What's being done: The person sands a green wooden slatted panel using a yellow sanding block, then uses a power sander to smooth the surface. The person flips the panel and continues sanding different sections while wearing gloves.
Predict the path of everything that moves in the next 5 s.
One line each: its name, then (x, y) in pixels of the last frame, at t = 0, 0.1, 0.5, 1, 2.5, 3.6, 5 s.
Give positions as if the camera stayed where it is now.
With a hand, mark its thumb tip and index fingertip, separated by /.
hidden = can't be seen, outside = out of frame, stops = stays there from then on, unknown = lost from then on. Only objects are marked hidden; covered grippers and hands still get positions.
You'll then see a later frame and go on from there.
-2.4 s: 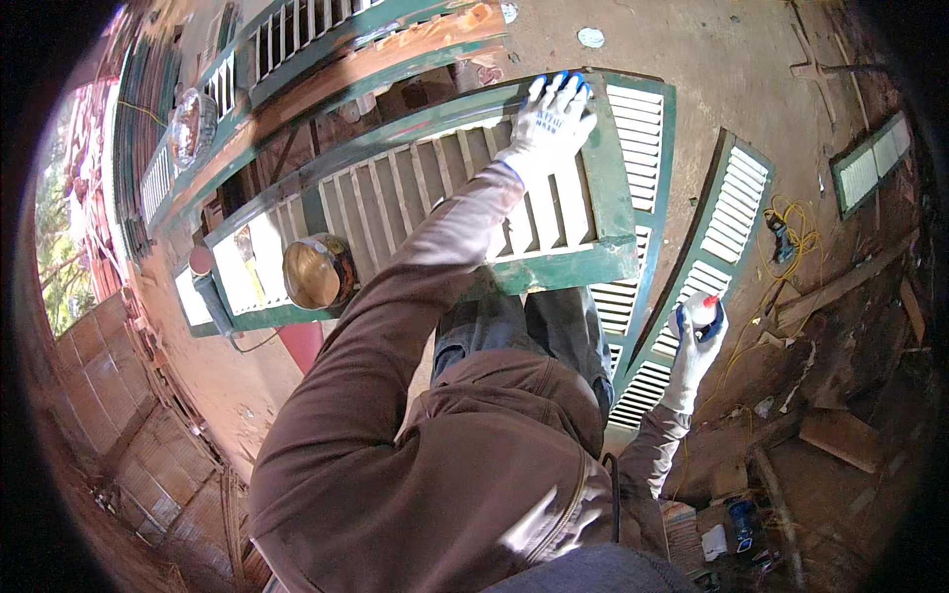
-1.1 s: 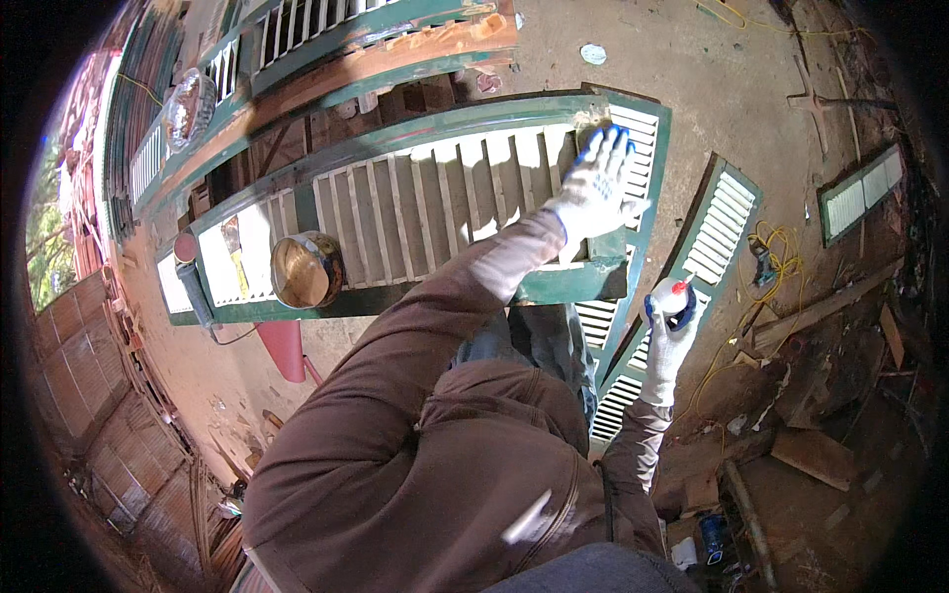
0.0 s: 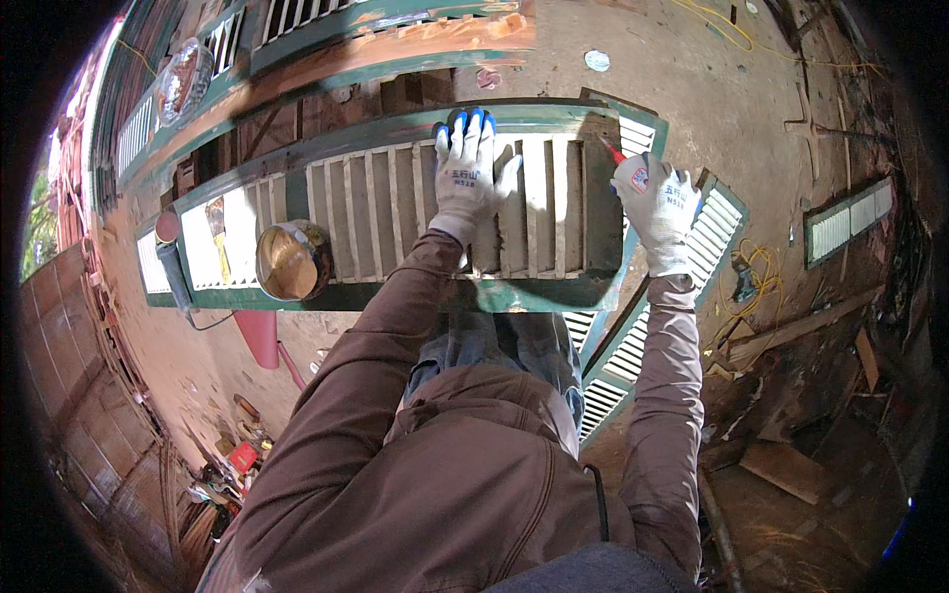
white glue bottle with red nozzle: (633, 173) (633, 174) (632, 168) (638, 173) (417, 296) (314, 342) (182, 327)
open tin can of tan filler: (294, 259) (294, 259) (294, 259) (294, 259) (294, 259) (274, 307) (166, 298)
left hand: (515, 158)/(486, 116) (516, 158)/(487, 117) (514, 158)/(487, 116) (517, 156)/(487, 115) (303, 320)/(272, 305) (292, 387)/(283, 371) (162, 311)/(163, 301)
right hand: (617, 185)/(647, 158) (619, 185)/(648, 158) (618, 177)/(647, 155) (626, 184)/(656, 153) (412, 316)/(412, 272) (321, 351)/(301, 321) (188, 333)/(176, 316)

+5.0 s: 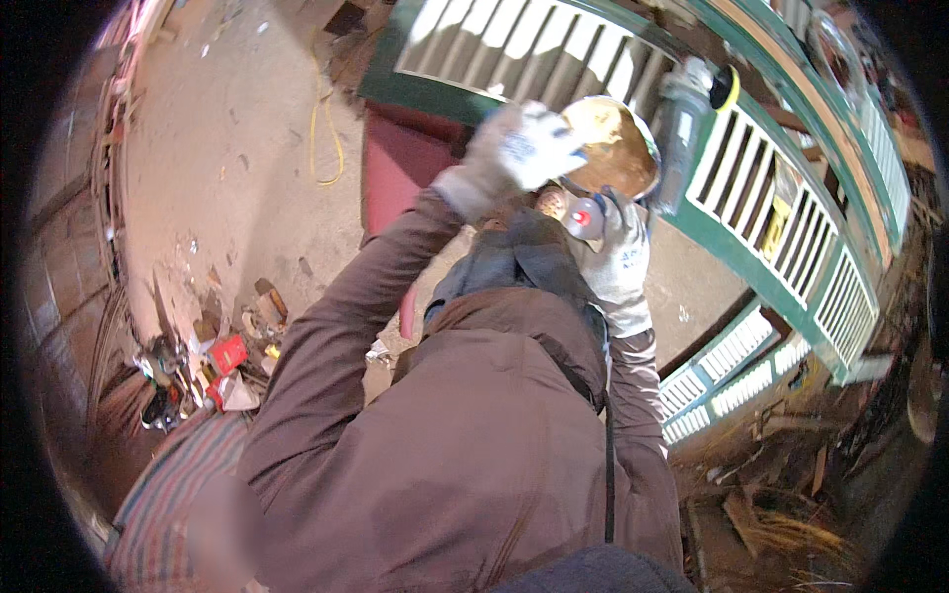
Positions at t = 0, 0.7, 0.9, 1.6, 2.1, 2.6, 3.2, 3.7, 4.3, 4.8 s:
white glue bottle with red nozzle: (584, 218) (581, 191) (544, 168) (538, 167) (547, 177) (433, 152) (437, 138) (468, 97) (416, 100) (418, 101)
open tin can of tan filler: (608, 148) (606, 132) (577, 108) (549, 99) (557, 104) stops
left hand: (577, 159)/(586, 143) (580, 128)/(576, 123) (565, 105)/(563, 101) (581, 118)/(583, 114) (382, 69)/(382, 64) (425, 111)/(396, 68) (435, 127)/(422, 76) (423, 128)/(422, 79) (334, 142)/(315, 121) (339, 149)/(327, 132)
right hand: (572, 232)/(603, 196) (560, 200)/(593, 166) (528, 177)/(560, 144) (519, 179)/(553, 143) (524, 185)/(565, 145) (418, 166)/(446, 123) (416, 151)/(453, 119) (439, 104)/(490, 79) (401, 114)/(433, 83) (403, 112)/(435, 85)

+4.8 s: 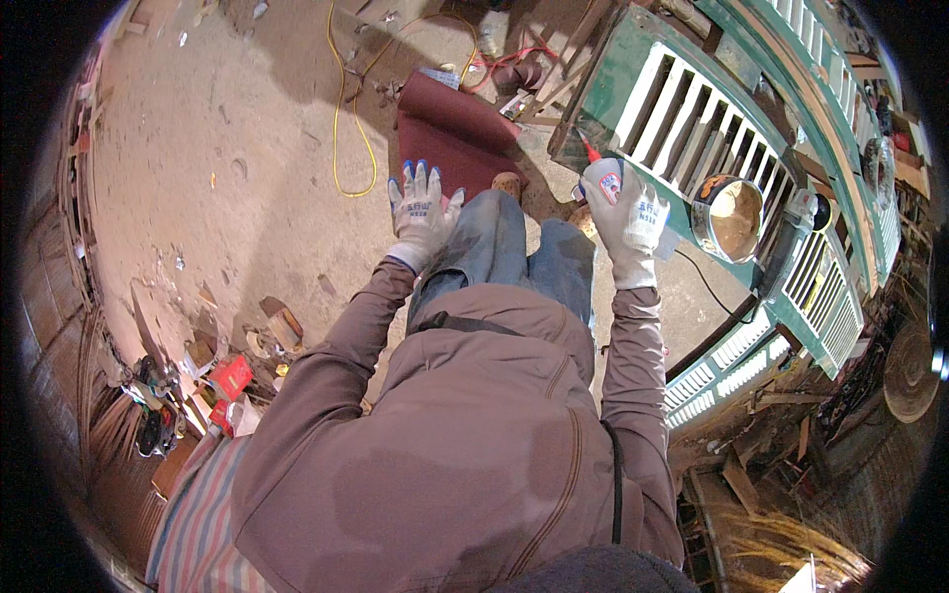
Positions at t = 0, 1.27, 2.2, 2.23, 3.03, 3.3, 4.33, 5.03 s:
white glue bottle with red nozzle: (603, 178) (614, 199) (664, 301) (665, 305) (716, 300) (718, 310) (675, 265) (674, 195)
left hand: (460, 196)/(431, 169) (462, 195)/(441, 167) (719, 231)/(720, 221) (716, 230)/(719, 221) (713, 209)/(714, 204) (712, 126)/(698, 114) (647, 83)/(626, 27) (642, 110)/(643, 56)
right hand: (585, 187)/(623, 164) (597, 202)/(633, 187) (642, 297)/(674, 289) (645, 300)/(676, 292) (699, 301)/(721, 284) (699, 309)/(726, 294) (651, 264)/(686, 250) (647, 196)/(685, 179)

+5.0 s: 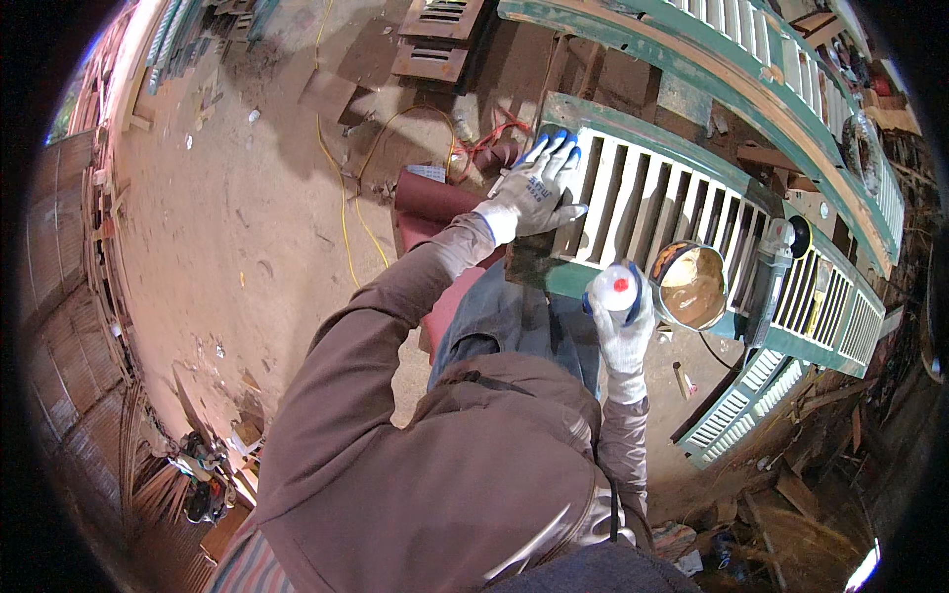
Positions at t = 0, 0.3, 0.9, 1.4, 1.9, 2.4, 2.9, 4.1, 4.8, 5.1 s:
white glue bottle with red nozzle: (617, 288) (619, 206) (630, 238) (664, 367) (676, 367) (667, 344) (650, 311) (570, 165) (599, 178) (571, 166)
left hand: (583, 200)/(573, 141) (584, 218)/(582, 162) (581, 215)/(588, 170) (675, 273)/(673, 271) (621, 177)/(612, 177) (572, 175)/(568, 127) (600, 173)/(584, 117) (559, 211)/(534, 164) stops
right hand: (589, 297)/(629, 266) (590, 217)/(630, 188) (599, 244)/(644, 221) (636, 366)/(680, 359) (649, 364)/(695, 356) (640, 343)/(686, 332) (617, 316)/(669, 299) (551, 172)/(586, 148) (583, 177)/(618, 165) (554, 170)/(587, 158)

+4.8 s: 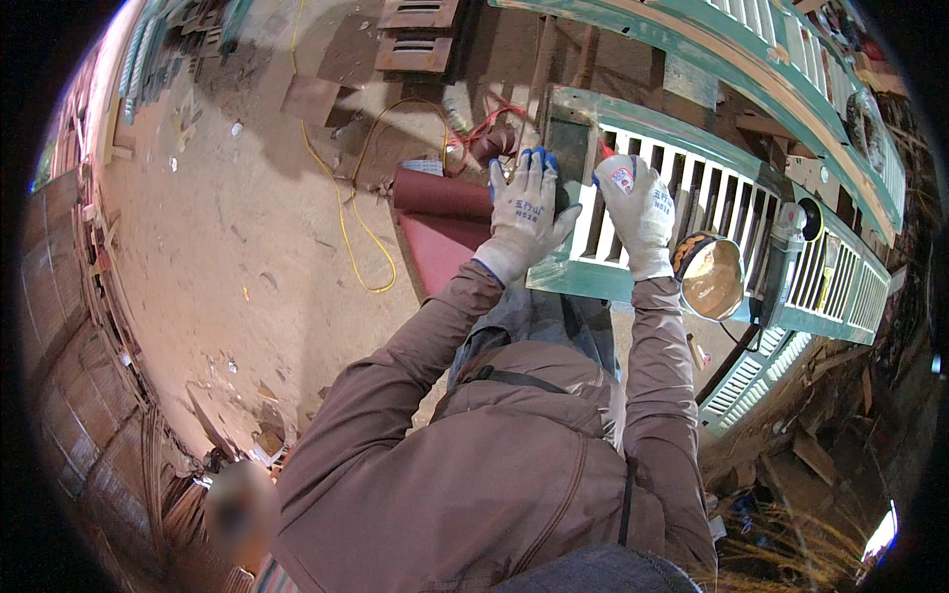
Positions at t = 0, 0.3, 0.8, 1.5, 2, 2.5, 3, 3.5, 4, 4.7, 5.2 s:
white glue bottle with red nozzle: (615, 173) (587, 163) (624, 174) (605, 146) (736, 350) (754, 386) (755, 330) (707, 264) (739, 301) (732, 313) (729, 314)
open tin can of tan filler: (709, 276) (709, 276) (709, 276) (709, 276) (709, 276) (709, 276) (705, 264) (692, 256) (712, 271) (710, 282) (712, 281)
left hand: (576, 209)/(546, 159) (574, 211)/(546, 163) (573, 208)/(544, 159) (554, 204)/(530, 156) (546, 183)/(519, 143) (558, 164)/(516, 125) (652, 230)/(628, 202) (635, 229)/(630, 205) (683, 269)/(642, 231) (694, 282)/(659, 243) (698, 282)/(662, 241)
right hand: (600, 175)/(633, 159) (570, 169)/(602, 153) (599, 178)/(640, 155) (551, 146)/(579, 121) (650, 289)/(695, 274) (691, 309)/(733, 307) (692, 272)/(733, 246) (711, 360)/(742, 349) (698, 365)/(728, 356) (694, 360)/(717, 341) (692, 360)/(711, 340)

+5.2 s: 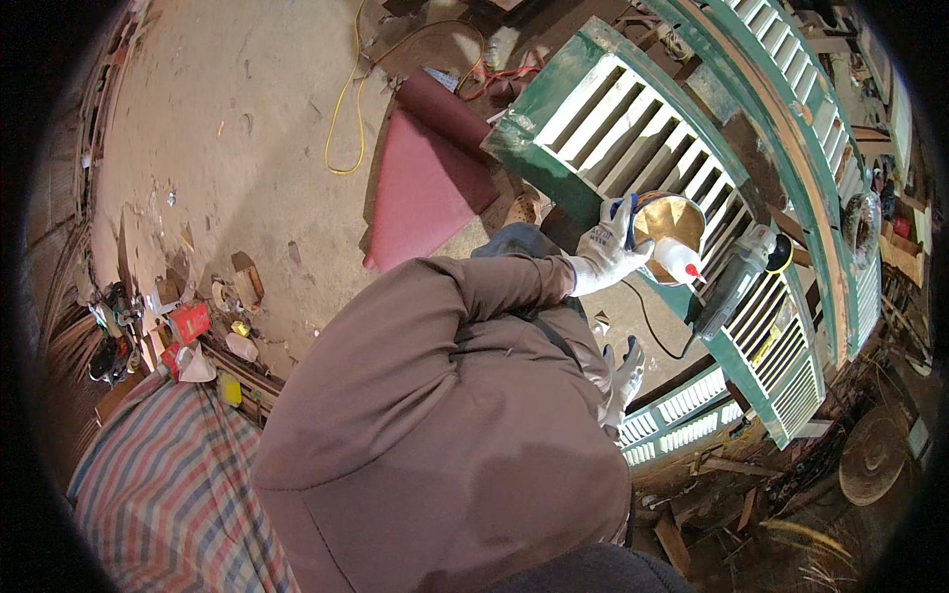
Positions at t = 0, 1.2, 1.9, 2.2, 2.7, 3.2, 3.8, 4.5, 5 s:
white glue bottle with red nozzle: (676, 261) (745, 68) (792, 39) stops
open tin can of tan filler: (666, 233) (737, 56) (766, 23) stops
corded power sander with yellow disc: (737, 280) (737, 280) (737, 280) (737, 280) (741, 258) (721, 263) (382, 161) (432, 18) outside
left hand: (648, 248)/(627, 192) (692, 30)/(687, 25) (741, 168)/(714, 147) (725, 315)/(704, 259) (722, 300)/(708, 240) (699, 266)/(686, 254) (375, 201)/(366, 186) (419, 60)/(405, 51) outside
right hand: (607, 347)/(634, 336) (557, 384)/(575, 388) (543, 395)/(549, 392) (569, 388)/(576, 385) (558, 391)/(567, 390) (560, 388)/(569, 387) (586, 359)/(600, 355) (577, 356)/(582, 353) (520, 405)/(518, 405)

